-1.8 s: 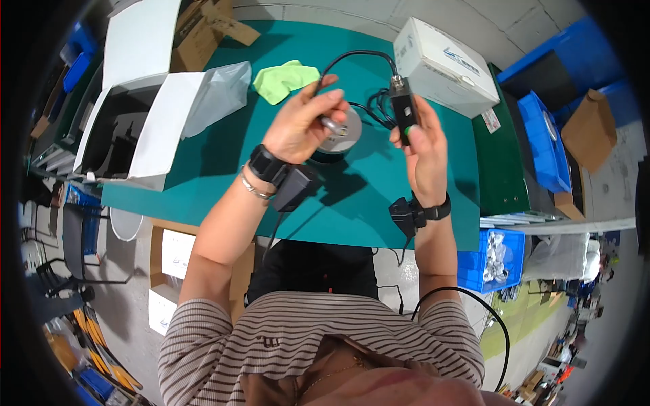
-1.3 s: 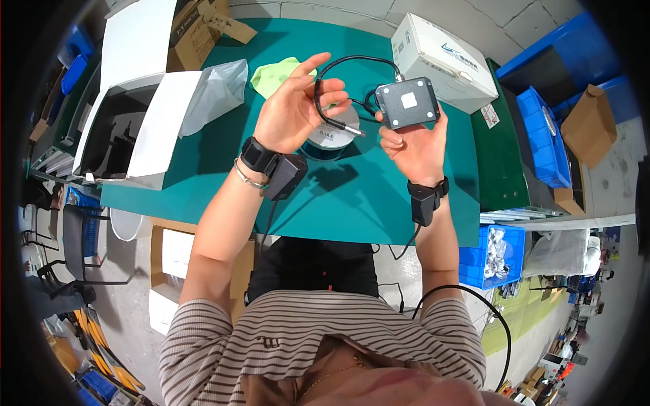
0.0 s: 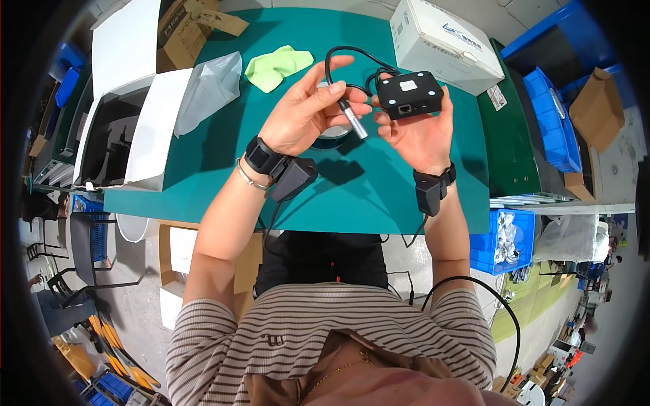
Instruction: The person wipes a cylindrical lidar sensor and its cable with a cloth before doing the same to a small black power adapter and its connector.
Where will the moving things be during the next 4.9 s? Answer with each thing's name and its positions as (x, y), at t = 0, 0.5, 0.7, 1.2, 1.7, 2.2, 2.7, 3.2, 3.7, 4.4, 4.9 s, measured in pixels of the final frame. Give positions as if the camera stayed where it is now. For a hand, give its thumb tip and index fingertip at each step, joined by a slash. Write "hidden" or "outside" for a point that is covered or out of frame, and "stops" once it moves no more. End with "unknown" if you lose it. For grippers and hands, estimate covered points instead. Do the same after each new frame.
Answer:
black adapter box with short connector lead: (409, 94) (427, 79) (445, 87) (430, 86) (412, 88) (406, 87) (395, 90) (399, 92) (377, 111) (397, 99) (403, 94)
left hand: (340, 83)/(349, 61) (348, 92)/(361, 77) (337, 80)/(348, 59) (273, 51)/(282, 29) (273, 47)/(287, 39) (274, 49)/(289, 43) (239, 50)/(258, 35) (248, 50)/(272, 35) (284, 55)/(322, 60) (322, 77)/(346, 70) (308, 80)/(313, 36)
right hand: (446, 86)/(389, 79) (463, 85)/(416, 70) (443, 83)/(437, 80) (425, 83)/(424, 84) (413, 87)/(412, 89) (414, 86)/(410, 87) (444, 84)/(397, 74) (413, 104)/(425, 61) (390, 113)/(404, 72) (416, 94)/(411, 77) (421, 91)/(410, 77)

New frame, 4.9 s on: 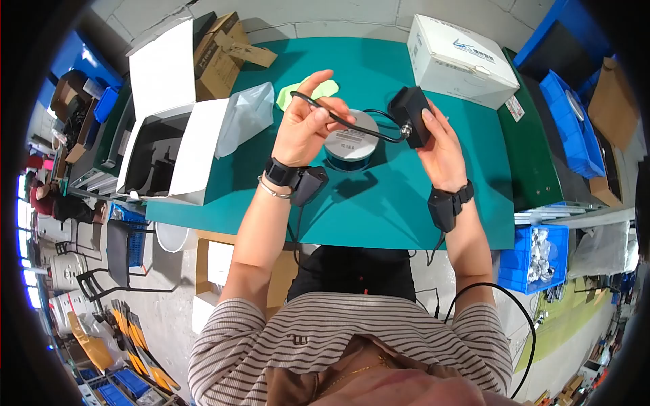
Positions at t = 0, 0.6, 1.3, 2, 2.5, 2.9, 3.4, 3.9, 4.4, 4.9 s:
black adapter box with short connector lead: (410, 116) (392, 159) (360, 80) (355, 75) (358, 81) stops
long black sensor cable: (380, 115) (380, 115) (380, 115) (380, 115) (380, 115) (408, 116) (425, 163) (447, 184) (463, 183) (461, 182)
left hand: (322, 111)/(326, 71) (314, 91)/(316, 80) (278, 88)/(272, 78) (289, 89)/(303, 83) (305, 89)/(317, 84) (295, 89)/(307, 85) (287, 100)/(282, 88) (280, 93)/(277, 86) (292, 101)/(295, 94) (287, 99)/(291, 90)
right hand: (428, 111)/(420, 98) (397, 136)/(378, 127) (361, 62)/(361, 64) (342, 62)/(348, 66) (418, 112)/(417, 108) (436, 124)/(429, 113) (471, 141)/(463, 138) (486, 163)/(476, 157) (493, 171)/(480, 166) (488, 175)/(477, 161)

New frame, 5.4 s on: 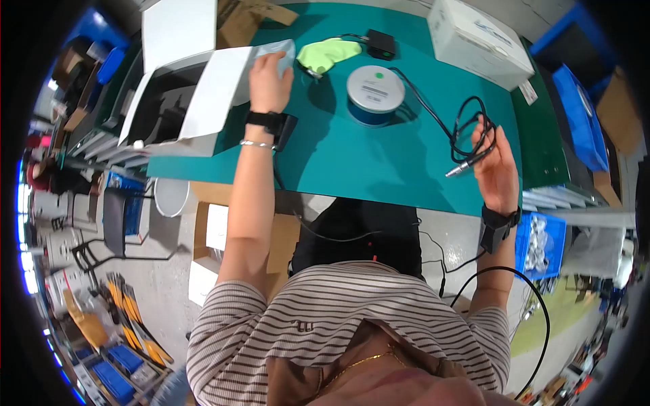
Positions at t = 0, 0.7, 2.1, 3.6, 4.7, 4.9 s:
light green cloth: (325, 55) (326, 54) (424, 145) (435, 123) (426, 136) (426, 140)
long black sensor cable: (470, 132) (467, 108) (449, 82) (438, 91) (420, 98) (427, 102)
left hand: (289, 69)/(283, 53) (309, 63)/(304, 49) (429, 107)/(442, 121) (427, 109)/(442, 118) (423, 112)/(434, 127) (424, 112)/(435, 127)
right hand: (501, 131)/(482, 121) (484, 105)/(465, 97) (461, 97)/(451, 87) (432, 145)/(436, 130) (432, 177)/(436, 167) (436, 187)/(440, 176)

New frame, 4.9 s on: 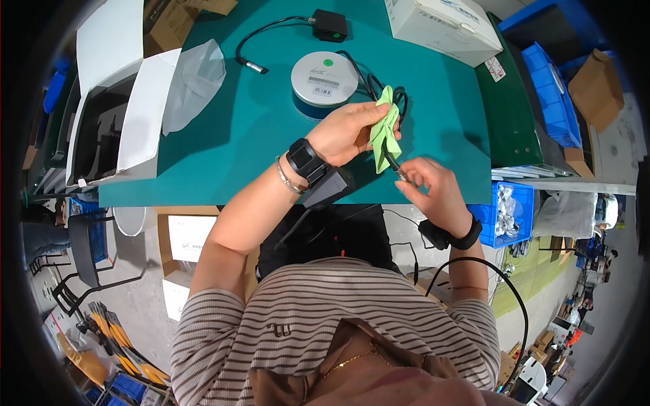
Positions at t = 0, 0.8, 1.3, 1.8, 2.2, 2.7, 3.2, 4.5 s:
light green cloth: (385, 129) (381, 126) (386, 142) (379, 148) (383, 140) (381, 152) (382, 142) (358, 115)
long black sensor cable: (390, 100) (411, 104) (418, 105) (430, 92) (420, 95) (407, 90) (412, 91) (378, 63)
left hand: (383, 103)/(397, 119) (384, 99)/(387, 126) (388, 122)/(389, 151) (382, 142)/(383, 168) (385, 119)/(400, 148) (401, 127)/(402, 155) (399, 117)/(396, 143) (357, 72)/(365, 93)
right hand: (400, 185)/(404, 172) (433, 100)/(429, 85) (448, 77)/(441, 94) (450, 69)/(445, 77) (457, 97)/(444, 91) (412, 133)/(427, 140) (449, 92)/(458, 101) (419, 236)/(414, 220)

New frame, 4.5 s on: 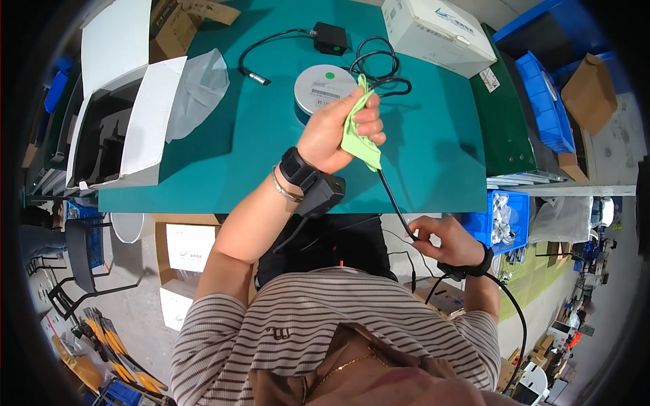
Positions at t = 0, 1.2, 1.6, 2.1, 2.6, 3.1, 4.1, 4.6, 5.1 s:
light green cloth: (360, 127) (375, 154) (429, 85) (451, 167) (433, 176) (444, 117) (438, 169) (433, 99) (448, 103)
long black sensor cable: (379, 77) (401, 128) (467, 135) (421, 115) (417, 116) (466, 144) (476, 191) (491, 147) (497, 104)
left hand: (359, 86)/(366, 106) (385, 113)/(395, 140) (425, 60)/(446, 64) (463, 172)/(439, 169) (419, 188)/(406, 166) (446, 138)/(428, 118) (428, 184)/(426, 159) (445, 115)/(436, 113) (457, 115)/(458, 116)
right hand: (417, 244)/(412, 228) (425, 174)/(430, 141) (502, 159)/(455, 164) (547, 136)/(516, 104) (457, 180)/(464, 177) (441, 167)/(452, 125) (491, 205)/(496, 224) (551, 188)/(540, 212) (546, 157)/(555, 116)

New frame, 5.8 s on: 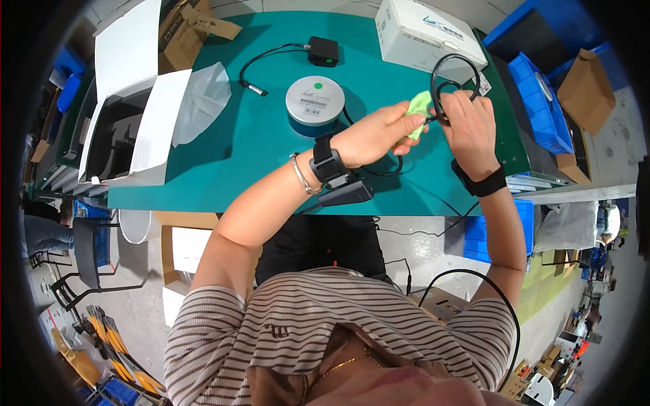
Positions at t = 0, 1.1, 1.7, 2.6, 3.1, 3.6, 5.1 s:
light green cloth: (417, 113) (417, 106) (402, 141) (430, 125) (360, 105) (276, 63) (283, 80)
long black sensor cable: (447, 91) (439, 106) (461, 129) (512, 152) (468, 132) (397, 84) (386, 75)
left hand: (423, 114)/(426, 127) (415, 116)/(410, 109) (384, 136)/(395, 131) (441, 121)/(434, 116) (357, 102)/(351, 98) (275, 57)/(280, 45) (286, 72)/(284, 68)
right hand: (439, 113)/(444, 105) (451, 107)/(433, 116) (467, 121)/(465, 132) (564, 181)/(560, 175) (547, 176)/(544, 173) (453, 92)/(458, 94) (437, 33)/(439, 54)

